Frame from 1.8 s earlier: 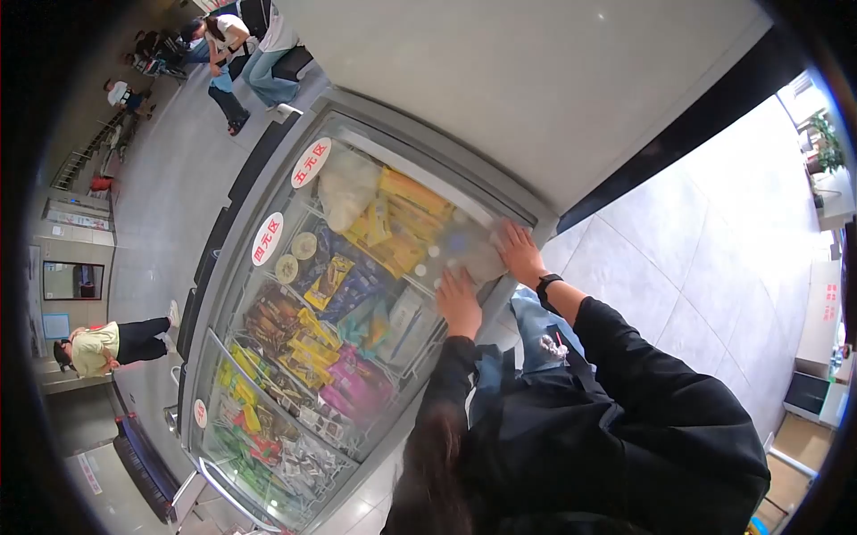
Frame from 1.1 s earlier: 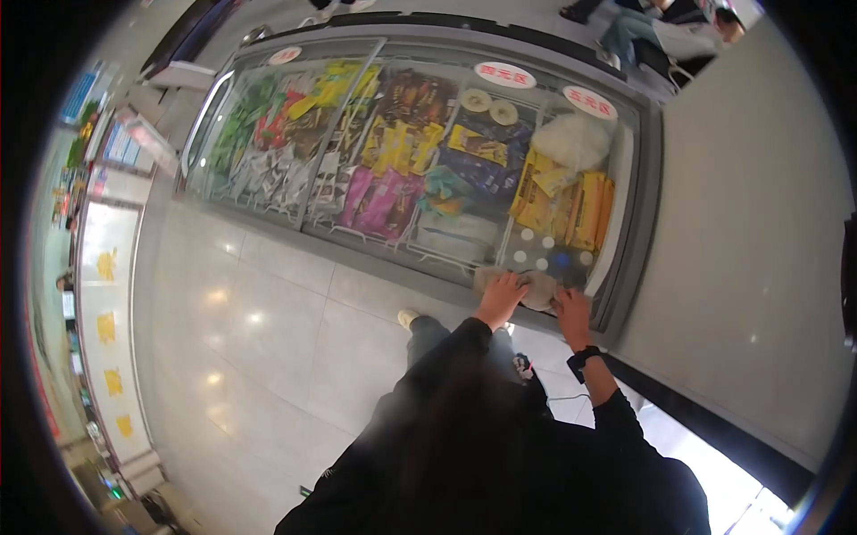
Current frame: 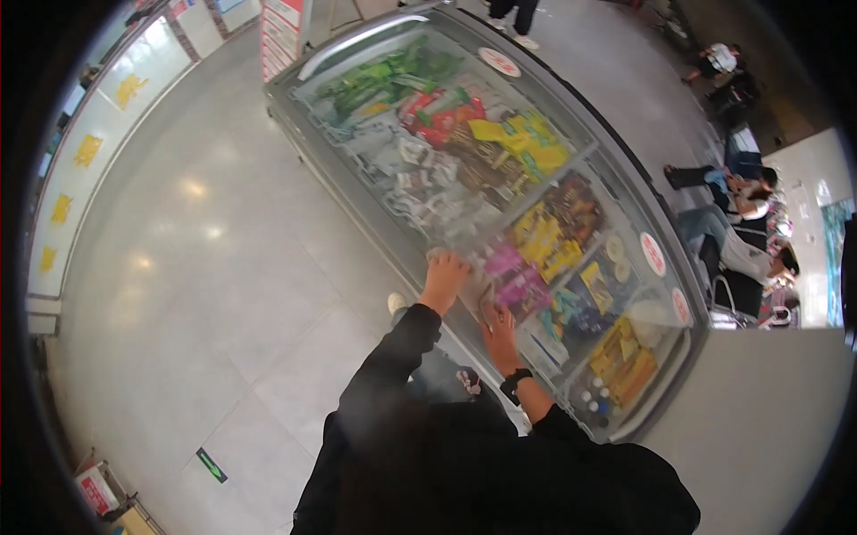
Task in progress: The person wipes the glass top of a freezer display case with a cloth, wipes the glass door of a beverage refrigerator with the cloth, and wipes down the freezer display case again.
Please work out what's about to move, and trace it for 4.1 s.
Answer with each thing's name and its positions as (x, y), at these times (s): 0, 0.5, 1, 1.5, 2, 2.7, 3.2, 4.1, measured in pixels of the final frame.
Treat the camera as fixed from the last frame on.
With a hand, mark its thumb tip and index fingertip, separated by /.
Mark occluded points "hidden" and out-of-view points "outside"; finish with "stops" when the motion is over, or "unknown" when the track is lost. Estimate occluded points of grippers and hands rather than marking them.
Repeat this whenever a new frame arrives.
beige cleaning cloth: (471, 284) (438, 233) (363, 153) (318, 106) (297, 75) (275, 81) (320, 138) (445, 288)
left hand: (459, 278)/(465, 269) (425, 227)/(434, 217) (347, 153)/(356, 139) (303, 109)/(309, 96) (283, 80)/(290, 70) (265, 95)/(268, 90) (307, 155)/(313, 140) (406, 306)/(406, 300)
right hand: (484, 326)/(490, 308) (443, 266)/(443, 244) (374, 181)/(369, 161) (324, 129)/(323, 117) (295, 93)/(297, 78) (270, 83)/(274, 78) (318, 138)/(317, 133) (442, 289)/(442, 291)

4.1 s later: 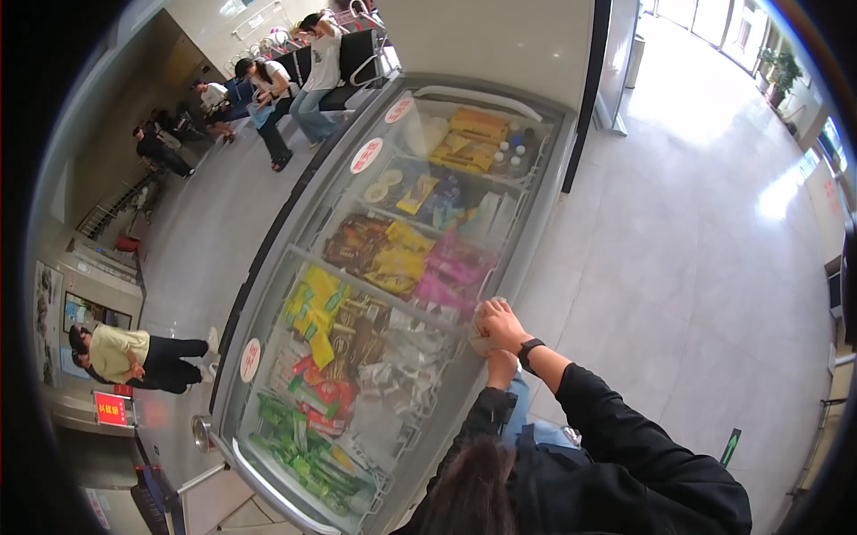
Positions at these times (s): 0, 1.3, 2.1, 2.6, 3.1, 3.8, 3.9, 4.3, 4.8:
beige cleaning cloth: (482, 332) (619, 58) hidden hidden outside outside outside outside (608, 6)
left hand: (512, 358)/(506, 359) (606, 76)/(602, 67) unknown
right hand: (485, 334)/(487, 333) (643, 64)/(636, 55) unknown

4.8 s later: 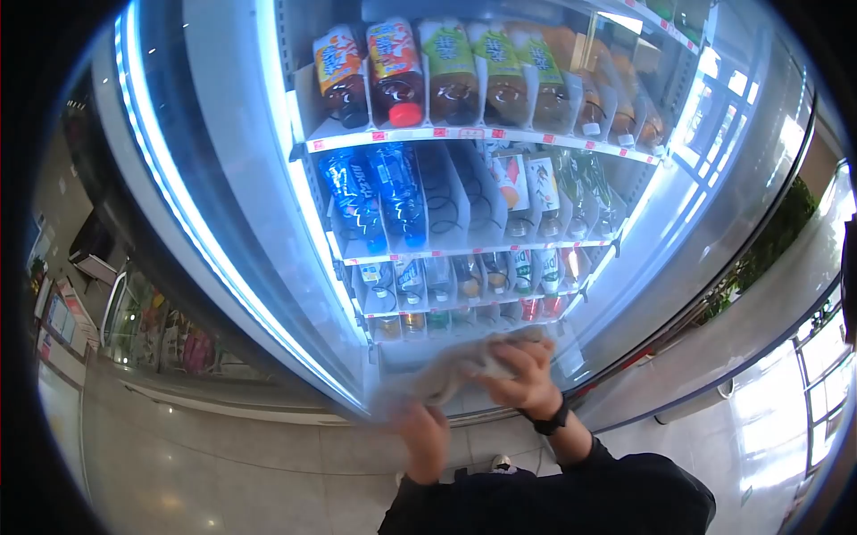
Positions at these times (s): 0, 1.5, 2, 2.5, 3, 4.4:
beige cleaning cloth: (455, 369) (410, 399) (604, 361) (463, 333) (435, 386) (427, 372)
left hand: (428, 408)/(405, 386) (372, 418)/(369, 406) (566, 391)/(574, 376) (400, 372)/(395, 369) (394, 409)/(382, 398) (358, 381)/(341, 369)
right hand: (487, 377)/(475, 375) (450, 405)/(440, 394) (631, 345)/(645, 335) (541, 319)/(559, 307) (487, 386)/(474, 384) (460, 373)/(470, 360)

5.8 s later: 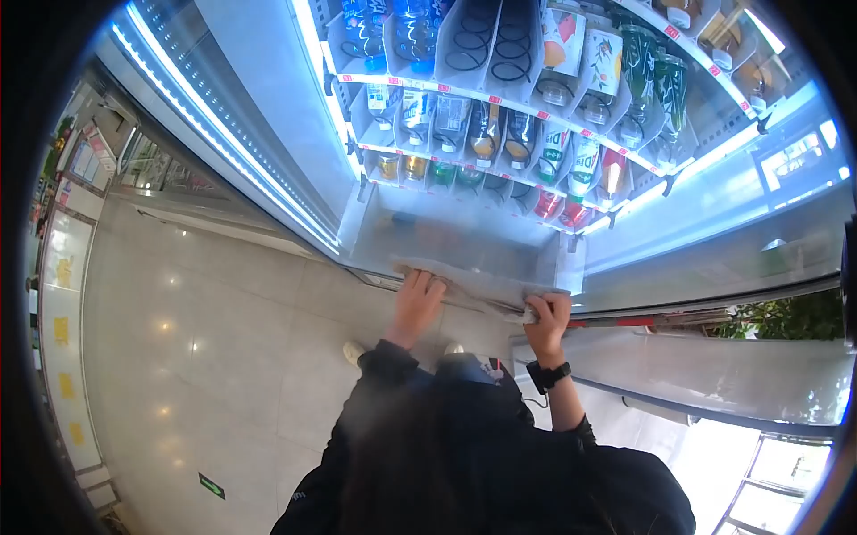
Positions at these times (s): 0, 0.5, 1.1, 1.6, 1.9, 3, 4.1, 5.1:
beige cleaning cloth: (479, 288) (381, 211) (278, 83) hidden hidden (467, 238) (560, 288) (334, 246)
left hand: (438, 291)/(440, 287) (343, 199)/(330, 186) (220, 127)/(211, 113) unknown
right hand: (532, 310)/(530, 300) (493, 225)/(529, 214) (548, 135)/(457, 43) unknown

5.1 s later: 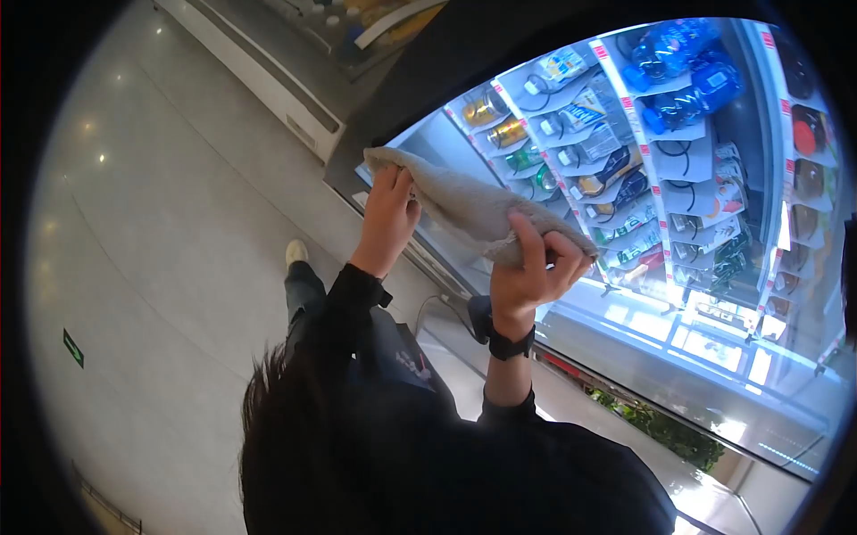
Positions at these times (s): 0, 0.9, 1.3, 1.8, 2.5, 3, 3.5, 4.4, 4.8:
beige cleaning cloth: (471, 210) (507, 301) (322, 193) (191, 150) outside outside outside outside outside
left hand: (413, 197)/(417, 174) (470, 283)/(472, 276) (273, 214)/(267, 207) (158, 184)/(156, 172) outside outside outside outside outside
right hand: (521, 233)/(514, 221) (534, 326)/(526, 316) (402, 206)/(377, 189) (235, 117)/(226, 107) (345, 5)/outside outside outside outside outside

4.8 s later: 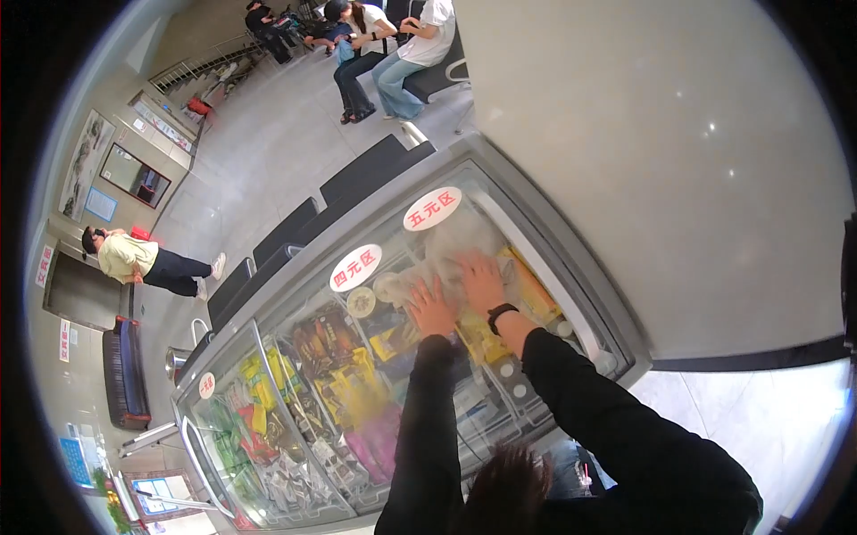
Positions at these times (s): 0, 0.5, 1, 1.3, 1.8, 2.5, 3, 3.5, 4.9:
beige cleaning cloth: (442, 281) (425, 454) (406, 457) (360, 399) (322, 330) (363, 414) (382, 484) (330, 400) (348, 452)
left hand: (455, 302)/(434, 277) (434, 468)/(409, 451) (414, 460)/(385, 445) (381, 405)/(350, 390) (346, 345)/(321, 329) (379, 431)/(354, 414) (390, 495)/(362, 479) (338, 411)/(312, 394) (348, 464)/(334, 446)
right hand: (461, 281)/(462, 254) (444, 466)/(435, 447) (423, 464)/(410, 448) (379, 396)/(368, 377) (339, 330)/(333, 311) (378, 417)/(369, 399) (400, 488)/(386, 473) (349, 407)/(332, 391) (364, 469)/(354, 452)

